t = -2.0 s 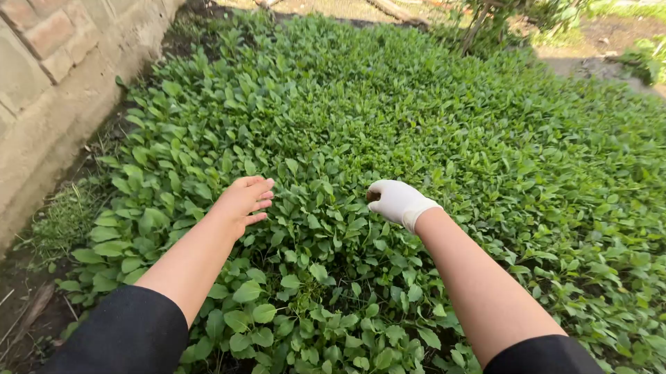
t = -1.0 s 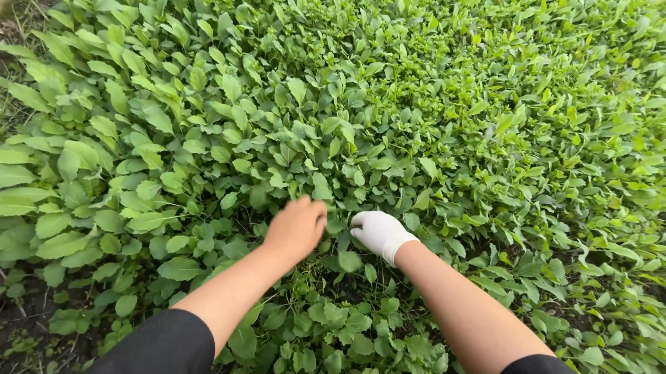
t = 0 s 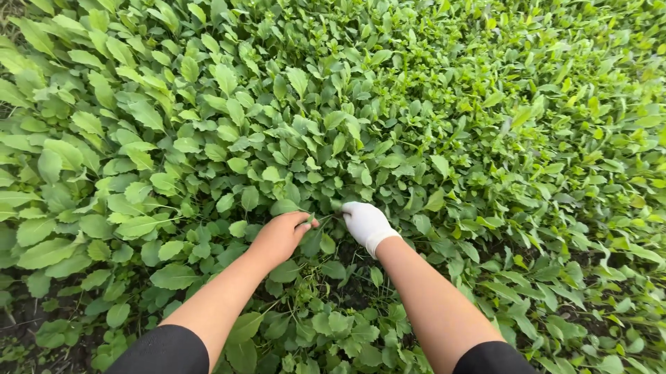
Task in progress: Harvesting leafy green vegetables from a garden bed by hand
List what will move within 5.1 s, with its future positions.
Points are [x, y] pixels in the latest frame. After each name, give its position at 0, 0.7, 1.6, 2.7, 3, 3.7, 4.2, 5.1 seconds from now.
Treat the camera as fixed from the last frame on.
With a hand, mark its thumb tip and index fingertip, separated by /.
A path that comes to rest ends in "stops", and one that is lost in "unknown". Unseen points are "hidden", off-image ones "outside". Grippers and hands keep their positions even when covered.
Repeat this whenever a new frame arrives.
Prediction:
bunch of leafy green seedlings: [304, 220] [313, 213] [312, 206] [314, 128] [234, 122] [259, 110] [249, 121] [288, 167]
left hand: [308, 229]/[311, 222] [316, 215]/[326, 209] [311, 199]/[325, 196] [310, 173]/[318, 180] [252, 139]/[274, 141] [271, 135]/[283, 142] [267, 147]/[277, 154] [293, 197]/[309, 204]
right hand: [346, 215]/[339, 212] [345, 215]/[346, 220] [336, 211]/[339, 213] [301, 152]/[303, 148] [312, 146]/[307, 141] [293, 177]/[299, 170] [360, 256]/[363, 257] [357, 191]/[337, 187]

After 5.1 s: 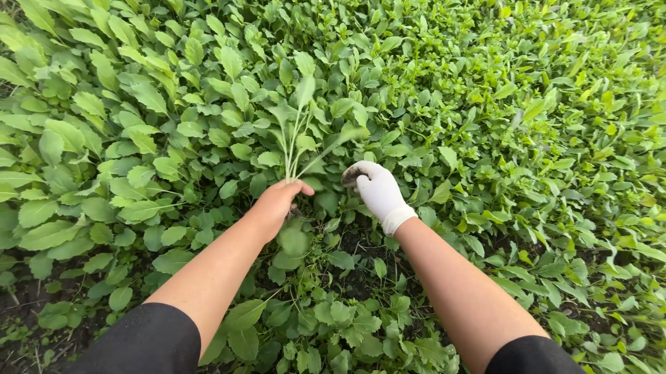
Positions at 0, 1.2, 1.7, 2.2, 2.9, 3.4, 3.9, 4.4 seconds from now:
bunch of leafy green seedlings: [293, 154] [340, 157] [307, 151] [299, 165] [299, 164] [297, 161] [310, 140] [293, 127]
left hand: [298, 184]/[314, 192] [344, 192]/[356, 197] [310, 178]/[323, 171] [297, 196]/[316, 187] [299, 196]/[316, 187] [298, 189]/[313, 184] [315, 168]/[325, 165] [304, 152]/[314, 157]
right hand: [362, 180]/[343, 175] [364, 166]/[356, 161] [332, 202]/[317, 197] [357, 196]/[353, 192] [357, 206]/[355, 212] [354, 202]/[353, 206] [345, 188]/[347, 189] [328, 119]/[321, 112]

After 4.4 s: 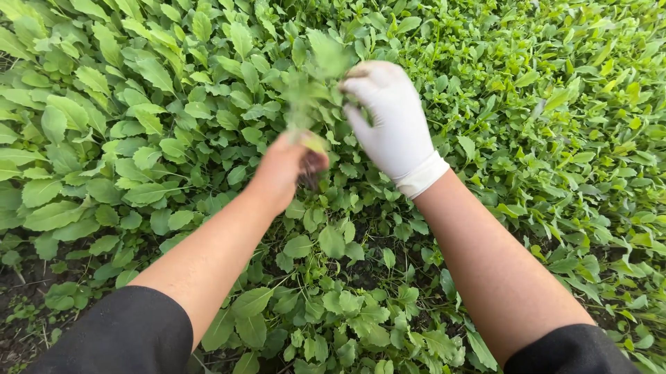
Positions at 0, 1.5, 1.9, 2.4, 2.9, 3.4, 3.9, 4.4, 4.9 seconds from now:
bunch of leafy green seedlings: [306, 109] [270, 81] [288, 94] [274, 88] [276, 87] [296, 95] [278, 95] [334, 146] [303, 136]
left hand: [316, 136]/[325, 142] [283, 102]/[300, 120] [299, 113]/[316, 132] [283, 106]/[301, 124] [287, 105]/[306, 125] [306, 117]/[320, 137] [291, 121]/[304, 138] [344, 180]/[353, 180] [306, 169]/[317, 158]
right hand: [343, 102]/[336, 94] [316, 195]/[320, 187] [307, 157]/[306, 150] [319, 159]/[314, 144] [311, 160]/[311, 159] [305, 157]/[305, 147] [341, 171]/[339, 170] [375, 169]/[364, 161] [355, 176]/[342, 162]

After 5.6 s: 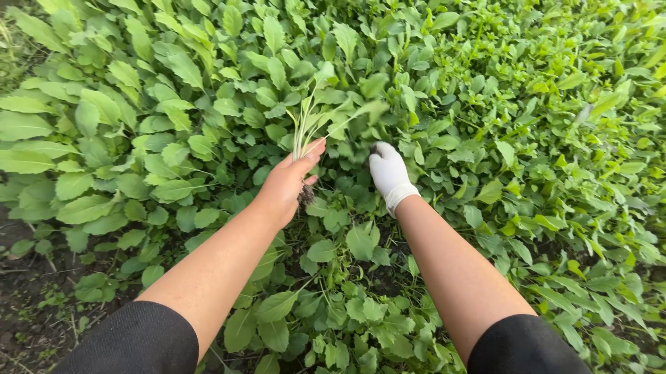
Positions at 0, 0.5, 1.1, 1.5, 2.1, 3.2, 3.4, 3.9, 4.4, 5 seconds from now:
bunch of leafy green seedlings: [308, 130] [294, 132] [293, 129] [292, 129] [295, 128] [294, 126] [297, 123] [301, 103] [310, 100] [304, 117]
left hand: [314, 156]/[322, 138] [301, 155]/[313, 141] [300, 156]/[313, 142] [299, 155]/[313, 142] [302, 154]/[315, 140] [304, 152]/[316, 139] [305, 152]/[319, 138] [315, 132]/[335, 128] [322, 138]/[328, 137] [320, 147]/[324, 167]
right hand: [372, 159]/[366, 150] [356, 162]/[361, 165] [352, 163]/[355, 164] [357, 165]/[358, 165] [363, 168]/[368, 162] [359, 161]/[377, 143] [364, 154]/[384, 132] [352, 121]/[350, 112] [332, 126]/[340, 119] [360, 188]/[347, 175]

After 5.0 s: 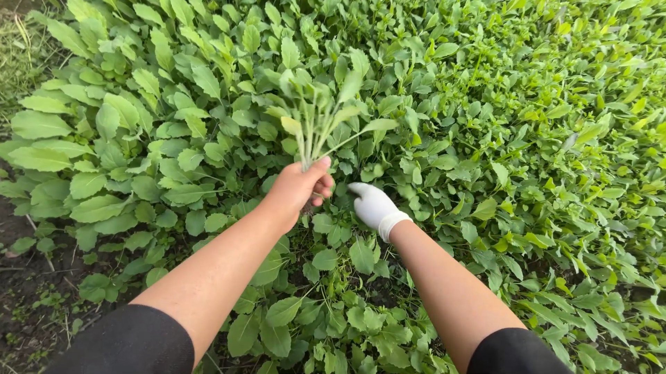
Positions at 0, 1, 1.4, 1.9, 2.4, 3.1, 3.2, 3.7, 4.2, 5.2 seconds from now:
bunch of leafy green seedlings: [314, 130] [296, 137] [299, 137] [299, 132] [325, 119] [328, 135] [331, 135] [323, 138] [308, 141] [306, 143]
left hand: [328, 159]/[330, 178] [307, 163]/[306, 187] [310, 161]/[306, 187] [308, 156]/[308, 182] [336, 156]/[342, 157] [344, 165]/[341, 185] [341, 162]/[343, 185] [331, 161]/[332, 188] [314, 164]/[311, 193] [313, 168]/[310, 196]
right hand: [360, 200]/[348, 187] [358, 180]/[367, 183] [359, 181]/[371, 186] [364, 171]/[373, 178] [339, 150]/[353, 156] [363, 211]/[350, 195] [357, 211]/[345, 197] [382, 188]/[382, 184] [370, 184]/[370, 186] [375, 176]/[381, 179]

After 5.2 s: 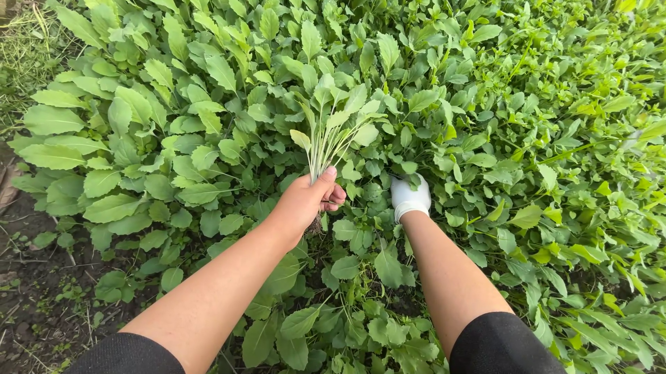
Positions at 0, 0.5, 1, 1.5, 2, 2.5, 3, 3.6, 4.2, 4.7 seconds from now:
bunch of leafy green seedlings: [325, 141] [327, 142] [330, 126] [346, 116] [251, 108] [318, 131] [287, 129] [279, 131] [271, 121] [310, 107]
left hand: [332, 168]/[327, 199] [333, 166]/[329, 197] [338, 151]/[347, 177] [350, 159]/[359, 167] [288, 138]/[286, 143] [344, 156]/[348, 179] [308, 162]/[315, 179] [304, 162]/[315, 178] [296, 150]/[315, 152] [328, 157]/[327, 149]
right hand: [397, 174]/[404, 176] [400, 177]/[403, 180] [395, 160]/[398, 157] [349, 157]/[356, 157] [379, 158]/[366, 151] [367, 180]/[355, 167] [353, 180]/[356, 174] [351, 179]/[358, 179] [345, 149]/[353, 143] [330, 141]/[340, 139]

